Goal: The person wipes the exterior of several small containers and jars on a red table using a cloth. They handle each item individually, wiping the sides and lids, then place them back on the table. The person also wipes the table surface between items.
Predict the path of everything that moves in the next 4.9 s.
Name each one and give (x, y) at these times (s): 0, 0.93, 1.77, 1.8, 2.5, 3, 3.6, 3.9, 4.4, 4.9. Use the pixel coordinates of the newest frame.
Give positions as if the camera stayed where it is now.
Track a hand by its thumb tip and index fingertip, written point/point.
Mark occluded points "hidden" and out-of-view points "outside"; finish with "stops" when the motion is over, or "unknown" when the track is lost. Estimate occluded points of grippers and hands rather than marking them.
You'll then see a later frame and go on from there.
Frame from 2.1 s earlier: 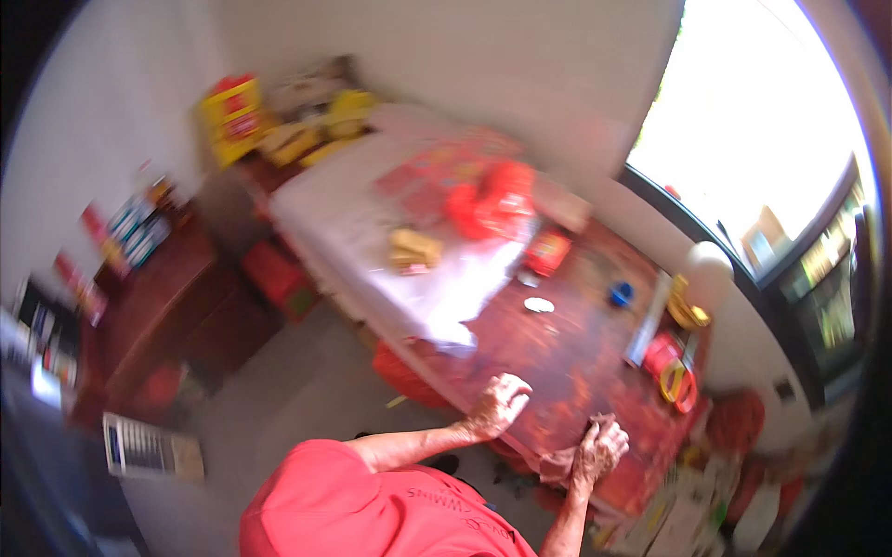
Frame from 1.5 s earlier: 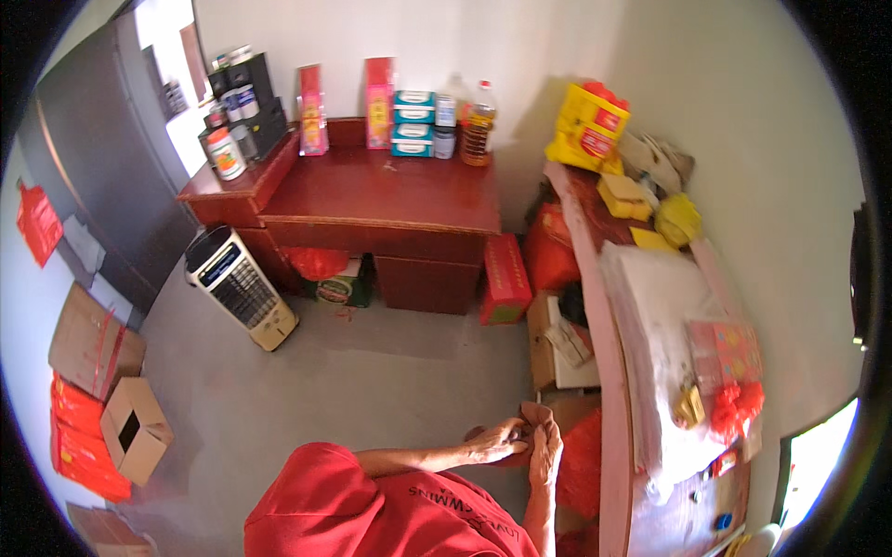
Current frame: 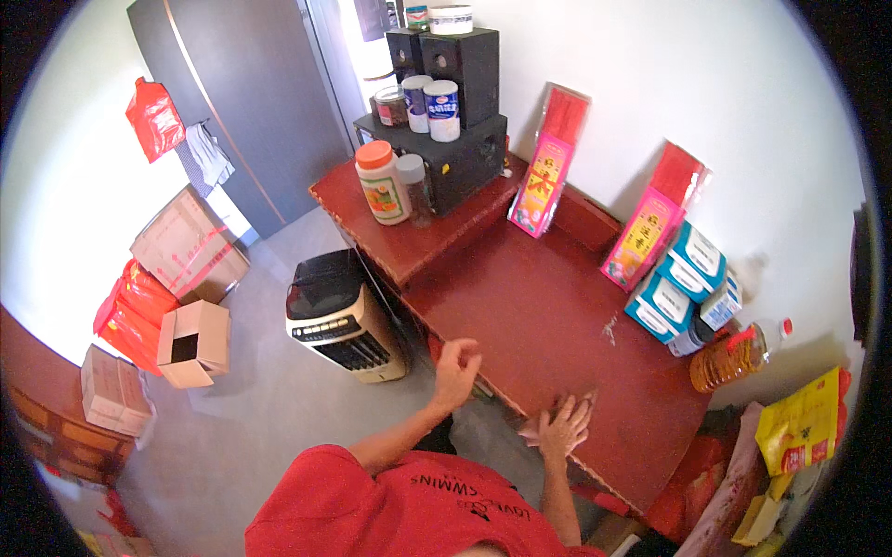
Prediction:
brown cleaning cloth: (555, 422) (530, 365) (569, 349) (574, 357) (527, 334) (529, 358) (521, 350) (514, 375) (503, 364) (547, 358)
clear bottle with grey cap: (415, 191) (436, 192) (550, 347) (551, 348) (510, 323) (532, 312) (527, 293) (534, 287) (513, 282) (518, 326)
left hand: (477, 357)/(472, 345) (447, 203)/(426, 172) (568, 353)/(557, 311) (568, 354)/(557, 311) (524, 354)/(517, 272) (540, 320)/(540, 281) (508, 250)/(529, 243) (511, 237)/(538, 236) (508, 268)/(517, 258) (525, 328)/(532, 289)
right hand: (548, 415)/(576, 397) (517, 367)/(532, 348) (573, 323)/(575, 312) (570, 325)/(573, 312) (554, 285)/(537, 285) (572, 320)/(576, 306) (508, 354)/(553, 326) (514, 357)/(558, 333) (524, 342)/(545, 325) (539, 297)/(540, 281)

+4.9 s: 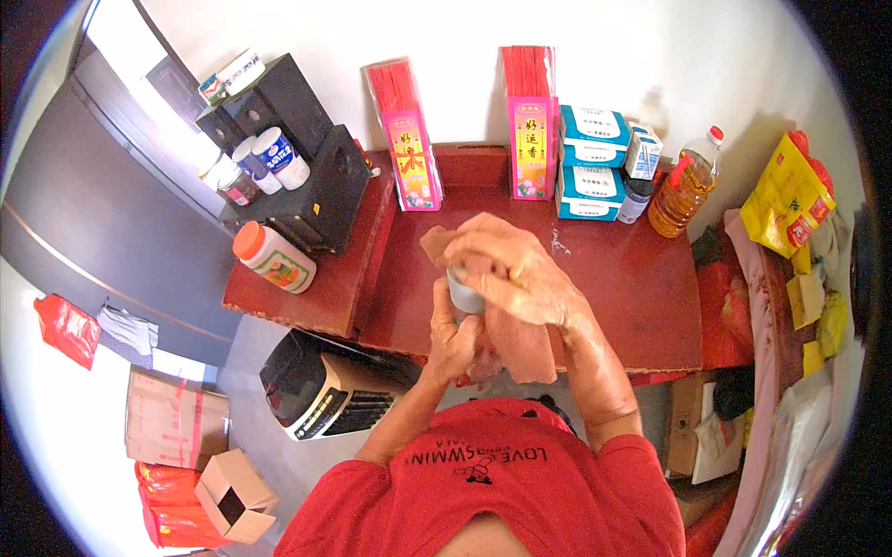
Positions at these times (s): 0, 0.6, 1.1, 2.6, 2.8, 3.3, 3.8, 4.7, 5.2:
brown cleaning cloth: (513, 323) (489, 317) (479, 352) (502, 312) (472, 320) (493, 327) (532, 298) (481, 349) (480, 352)
clear bottle with grey cap: (470, 306) (465, 283) (432, 262) (473, 298) (445, 273) (477, 310) (472, 310) (424, 275) (413, 261)
left hand: (476, 305)/(459, 266) (472, 294)/(457, 260) (385, 251)/(413, 226) (472, 314)/(465, 267) (461, 288)/(445, 256) (497, 327)/(472, 280) (492, 337)/(459, 287) (388, 265)/(406, 241) (401, 241)/(384, 234)
right hand: (465, 275)/(457, 259) (501, 250)/(482, 232) (464, 331)/(484, 285) (495, 235)/(458, 251) (473, 295)/(473, 253) (477, 305)/(466, 277) (523, 240)/(511, 258) (490, 324)/(481, 311) (483, 319)/(480, 310)

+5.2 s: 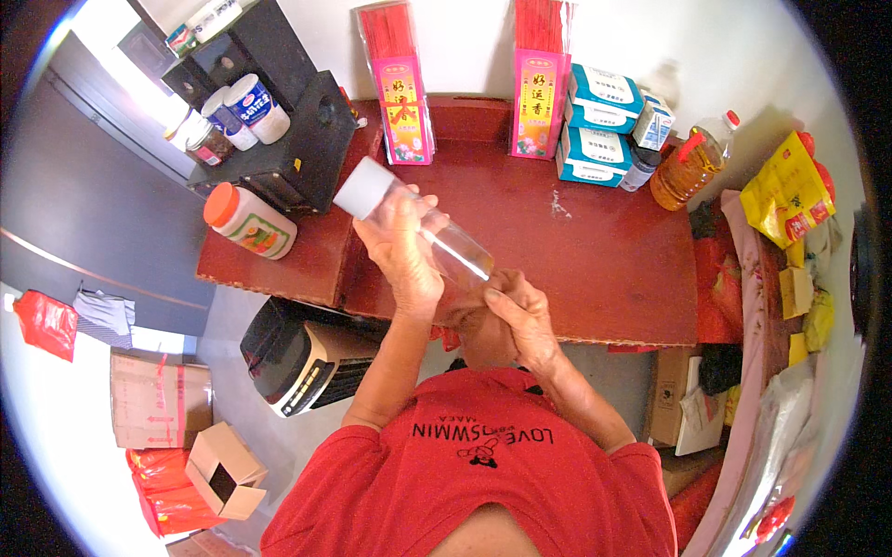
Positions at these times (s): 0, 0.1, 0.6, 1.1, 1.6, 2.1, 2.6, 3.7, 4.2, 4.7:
brown cleaning cloth: (488, 327) (499, 318) (489, 330) (483, 324) (480, 284) (440, 252) (437, 325) (547, 216) (545, 301) (580, 292)
clear bottle with grey cap: (415, 226) (407, 234) (396, 228) (430, 236) (458, 257) (433, 302) (389, 251) (522, 197) (540, 178) (545, 134)
left hand: (403, 203)/(379, 194) (377, 210)/(375, 198) (366, 215)/(358, 204) (412, 243)/(430, 207) (471, 287)/(464, 240) (452, 317)/(446, 264) (384, 247)/(391, 216) (530, 230)/(503, 197) (546, 198)/(513, 174) (551, 153)/(529, 131)
right hand: (492, 290)/(488, 280) (513, 287)/(505, 273) (487, 313)/(489, 279) (493, 250)/(478, 245) (492, 216)/(466, 208) (439, 281)/(433, 255) (445, 299)/(448, 281) (525, 259)/(552, 207) (546, 297)/(542, 280) (579, 276)/(589, 264)

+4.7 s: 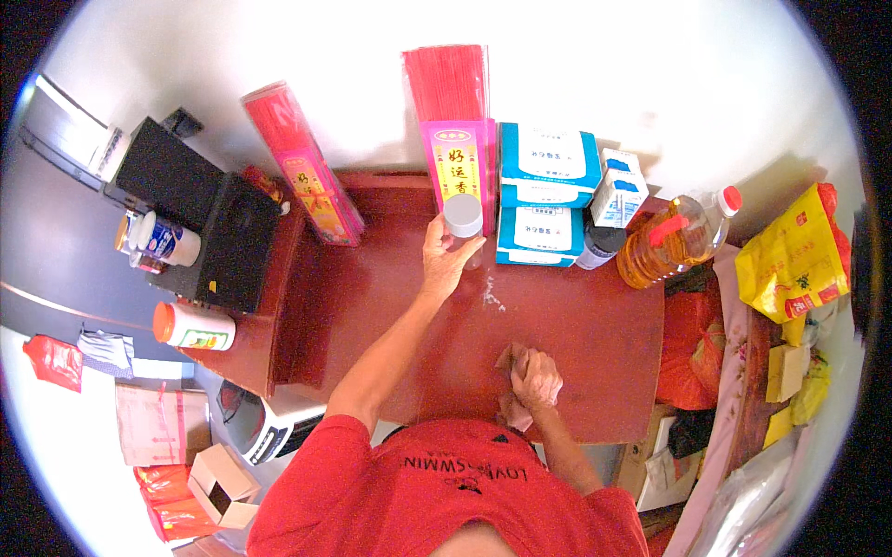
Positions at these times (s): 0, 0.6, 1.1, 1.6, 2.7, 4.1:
pink pack of red incense sticks: (454, 142) (454, 142) (454, 142) (460, 139) (301, 180) (311, 173)
left hand: (480, 241)/(456, 211) (494, 240)/(465, 204) (480, 244)/(447, 209) (452, 154)/(452, 144) (285, 183)/(284, 174) (207, 313)/(171, 333)
right hand: (517, 364)/(530, 353) (516, 368)/(529, 357) (520, 365)/(531, 355) (519, 367)/(529, 360) (529, 372)/(538, 354) (536, 350)/(557, 329)

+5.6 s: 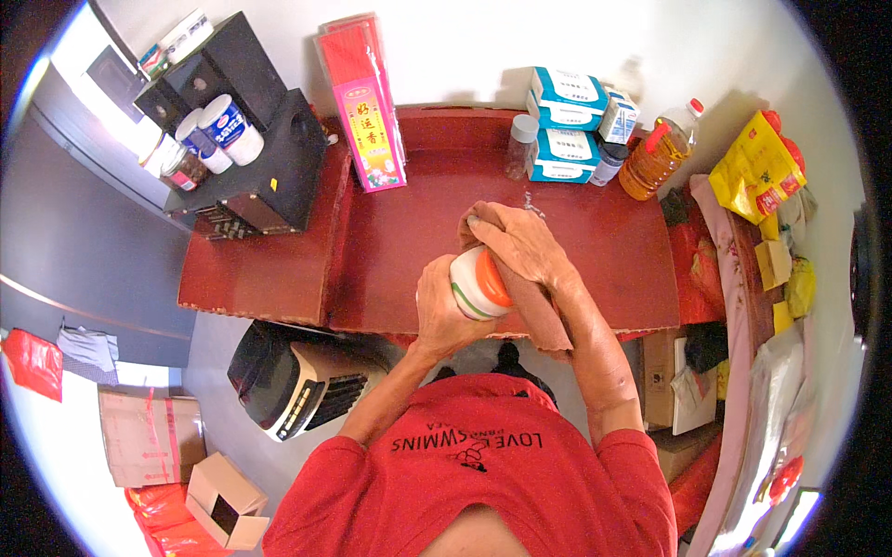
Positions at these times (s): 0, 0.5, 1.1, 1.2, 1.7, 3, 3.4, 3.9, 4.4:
brown cleaning cloth: (523, 290) (484, 281) (479, 292) (479, 292) (493, 282) (471, 300) (475, 265) (451, 247) (457, 247)
white jar with orange lid: (477, 284) (461, 285) (459, 262) (458, 261) (459, 256) (458, 250) (449, 249) (453, 251) (461, 254)
left hand: (503, 307)/(459, 259) (507, 295)/(488, 262) (490, 276)/(443, 247) (484, 275)/(439, 247) (472, 288)/(448, 236) (474, 264)/(442, 224) (472, 265)/(441, 221) (468, 260)/(443, 225) (476, 262)/(444, 227)
right hand: (475, 246)/(473, 233) (477, 279)/(482, 267) (487, 256)/(491, 231) (476, 285)/(493, 248) (479, 224)/(465, 225) (476, 241)/(459, 242) (477, 252)/(475, 226) (449, 264)/(433, 247) (470, 269)/(455, 250)

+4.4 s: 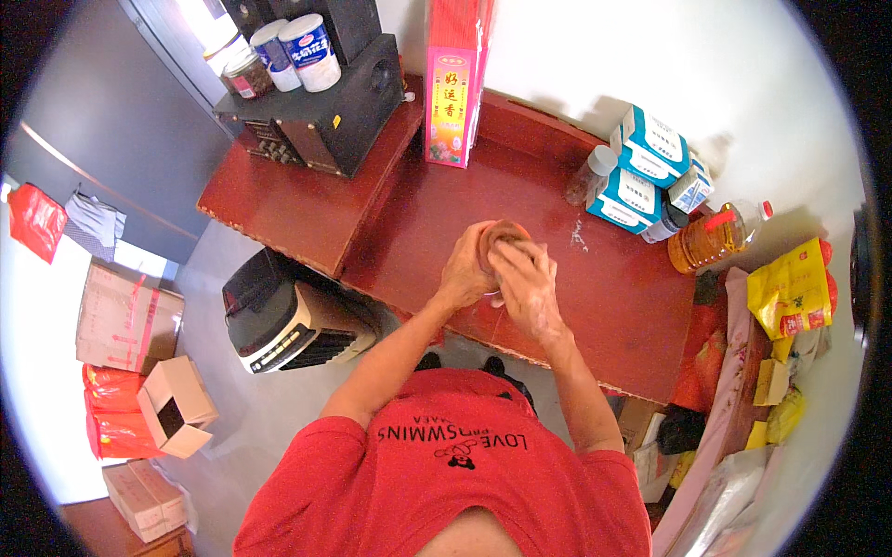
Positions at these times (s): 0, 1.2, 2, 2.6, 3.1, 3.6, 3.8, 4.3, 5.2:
brown cleaning cloth: (499, 251) (497, 254) (531, 232) (542, 236) (570, 257) (540, 254) (537, 262) (566, 277) (482, 280)
white jar with orange lid: (498, 258) (499, 259) (509, 255) (509, 270) (534, 291) (518, 280) (514, 280) (509, 274) (479, 245)
left hand: (509, 270)/(491, 225) (512, 266)/(495, 225) (521, 273)/(497, 224) (503, 300)/(502, 236) (516, 320)/(531, 258) (526, 301)/(513, 251) (511, 305)/(513, 255) (523, 302)/(514, 253) (491, 283)/(455, 236)
right hand: (503, 277)/(496, 254) (502, 266)/(494, 248) (530, 228)/(534, 209) (518, 228)/(524, 227) (578, 250)/(568, 250) (526, 270)/(542, 240) (528, 279)/(532, 252) (602, 266)/(582, 242) (482, 300)/(482, 278)

